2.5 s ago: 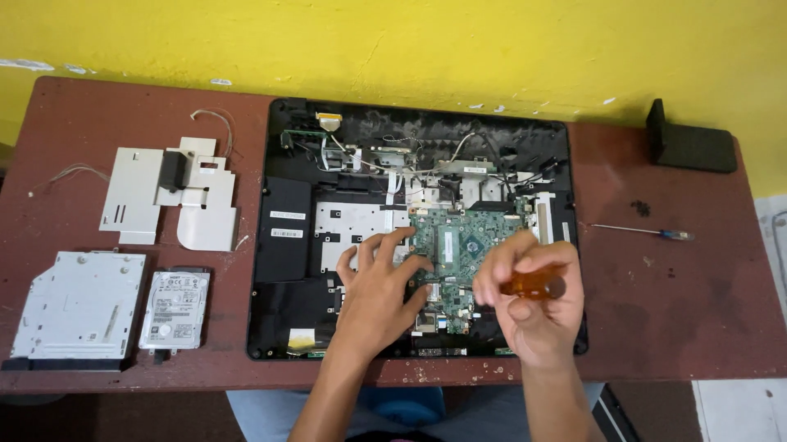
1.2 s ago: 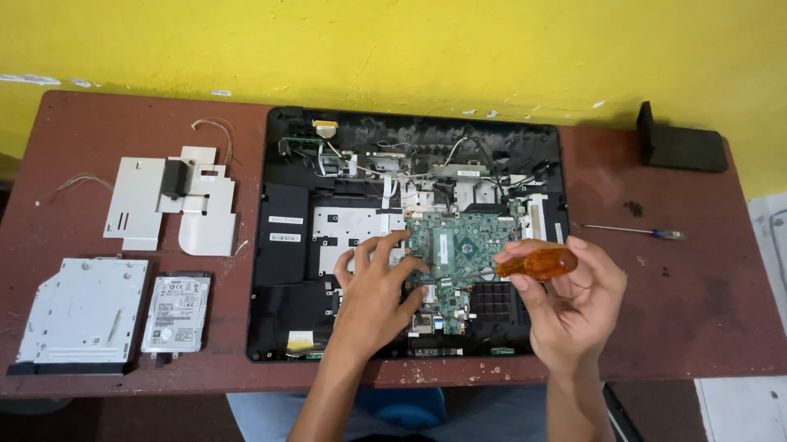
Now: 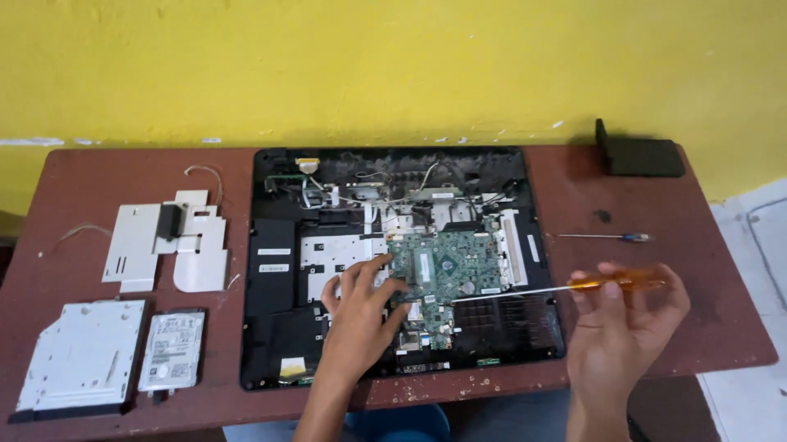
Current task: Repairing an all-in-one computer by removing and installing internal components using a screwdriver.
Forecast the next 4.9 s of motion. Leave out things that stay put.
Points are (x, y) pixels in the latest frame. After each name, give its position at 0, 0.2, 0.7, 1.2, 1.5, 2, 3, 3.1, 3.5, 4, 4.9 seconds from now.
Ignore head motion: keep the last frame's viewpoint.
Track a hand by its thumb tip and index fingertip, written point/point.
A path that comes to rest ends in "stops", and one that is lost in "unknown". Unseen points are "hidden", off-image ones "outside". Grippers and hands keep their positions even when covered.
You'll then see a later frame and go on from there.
orange-handled screwdriver: (571, 287) (595, 311) (605, 348) (615, 369) (631, 371) (610, 331) (590, 307) (586, 299) stops
left hand: (407, 307)/(405, 296) (411, 303)/(407, 301) (482, 346)/(470, 327) (549, 346)/(546, 342) (553, 344)/(552, 341) (589, 344)/(595, 348) (574, 339)/(578, 336) (578, 339)/(581, 336) (577, 344)/(583, 341) (584, 350)/(585, 345) (584, 355)/(584, 335)
right hand: (611, 285)/(657, 269) (641, 314)/(684, 310) (657, 361)/(676, 357) (678, 384)/(693, 378) (701, 395)/(716, 394) (652, 353)/(699, 372) (639, 351)/(646, 340) (634, 358)/(635, 351) (582, 347)/(576, 339) (574, 356)/(562, 349) (665, 310)/(659, 308)

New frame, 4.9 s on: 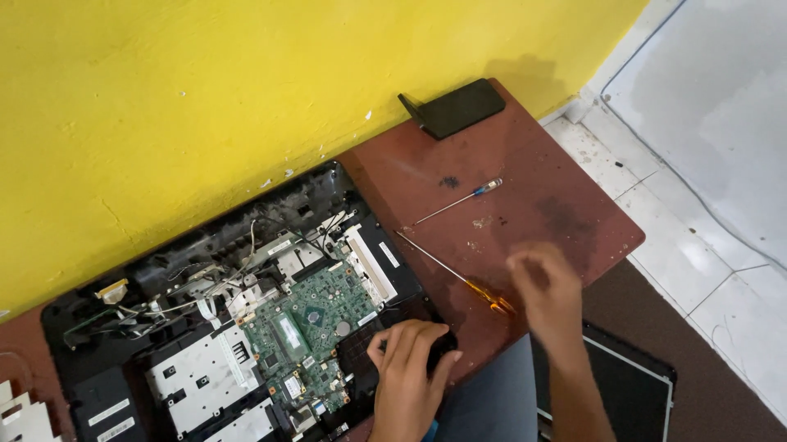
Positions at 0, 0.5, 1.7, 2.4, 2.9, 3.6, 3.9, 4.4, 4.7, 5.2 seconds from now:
left hand: (456, 349)/(447, 331) (457, 349)/(448, 330) (455, 350)/(445, 332) (454, 367)/(445, 360) (316, 439)/(294, 436) (300, 430)/(284, 420) (307, 431)/(279, 408) (306, 429)/(281, 418) (301, 430)/(277, 420) (298, 435)/(277, 425)
right hand: (512, 263)/(509, 261) (514, 211)/(511, 209) (521, 220)/(503, 216) (530, 215)/(517, 210) (538, 213)/(530, 209) (488, 284)/(484, 269) (484, 287)/(482, 269) (488, 285)/(488, 266) (488, 279)/(487, 263) (314, 396)/(299, 366)

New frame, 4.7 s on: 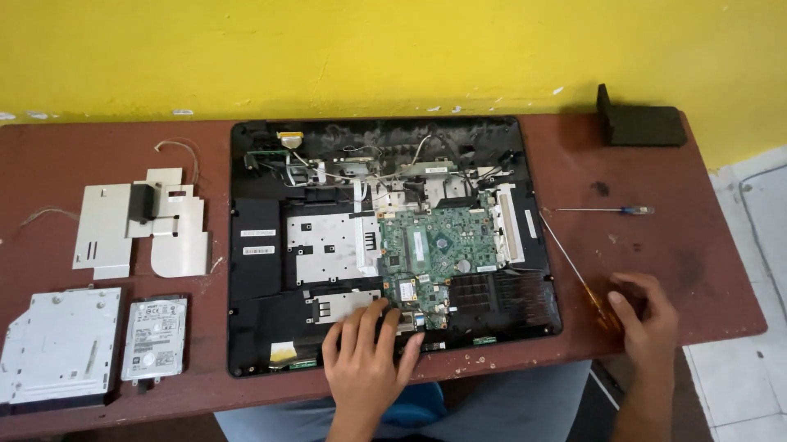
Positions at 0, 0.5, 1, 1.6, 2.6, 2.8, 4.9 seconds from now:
small Wi-Fi card with white label: (407, 290) (407, 290) (404, 291) (407, 291) (408, 290) (409, 291) (161, 269)
right hand: (614, 293)/(617, 279) (437, 311)/(435, 279) (407, 306)/(403, 278) (408, 306)/(405, 281) (408, 302)/(404, 280) (408, 304)/(404, 281) (148, 286)/(139, 265)

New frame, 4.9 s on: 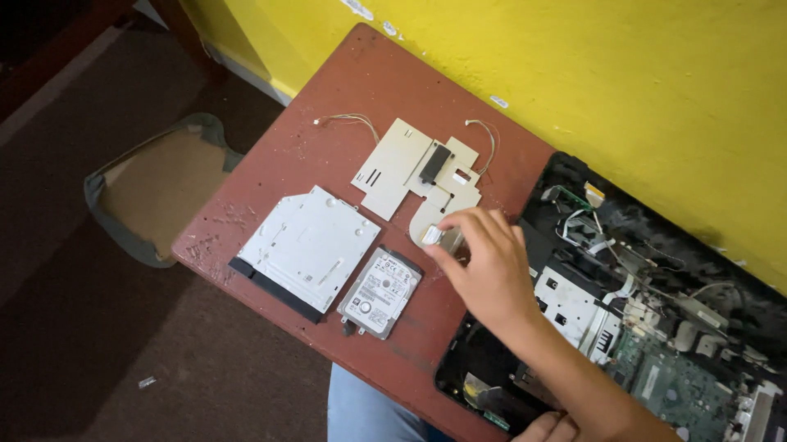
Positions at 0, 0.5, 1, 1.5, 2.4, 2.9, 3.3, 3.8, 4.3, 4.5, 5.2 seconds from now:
small Wi-Fi card with white label: (434, 236) (393, 267) (387, 271) stops
green RAM module: (633, 366) (633, 366) (633, 366) (633, 366) (633, 366) (633, 366) (633, 375) (629, 376) (628, 375) (629, 376) (636, 382)
right hand: (429, 249)/(441, 228) (392, 282)/(401, 262) (424, 305)/(443, 272) outside outside outside (680, 417)/(689, 382) (662, 426)/(690, 381) (661, 426)/(688, 390) (664, 426)/(683, 399) (707, 433)/(696, 396)

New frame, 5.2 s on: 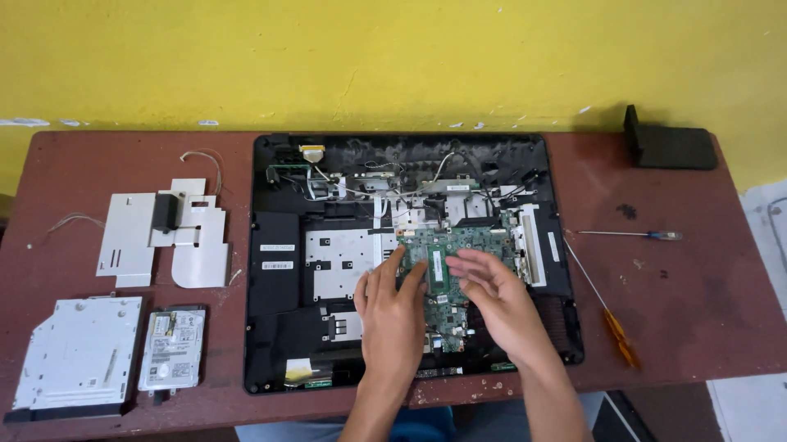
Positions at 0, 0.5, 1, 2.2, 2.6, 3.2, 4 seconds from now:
green RAM module: (438, 268) (437, 267) (438, 263) (441, 265) (442, 262) (469, 248) (143, 377)
left hand: (419, 285)/(423, 262) (419, 286)/(422, 261) (427, 284)/(424, 264) (424, 283)/(422, 262) (424, 284)/(421, 261) (422, 287)/(424, 265) (378, 269)/(383, 288)
right hand: (461, 279)/(452, 254) (456, 278)/(449, 259) (441, 277)/(447, 256) (444, 274)/(448, 266) (448, 271)/(454, 257) (477, 258)/(476, 246) (148, 404)/(138, 377)

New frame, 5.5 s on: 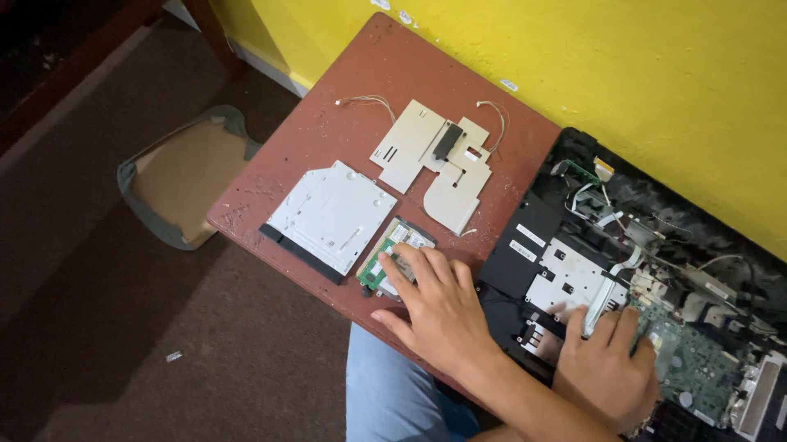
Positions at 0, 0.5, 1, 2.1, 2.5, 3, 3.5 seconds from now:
green RAM module: (378, 264) (383, 261) (383, 262) (402, 265) stops
left hand: (651, 349)/(645, 346) (655, 417)/(650, 423) outside/(661, 440) (662, 368)/(663, 356) (658, 365)/(661, 368) (662, 367)/(668, 354) (657, 369)/(676, 360)
right hand: (377, 312)/(384, 260) (388, 302)/(397, 252) (388, 300)/(395, 253) outside outside outside outside

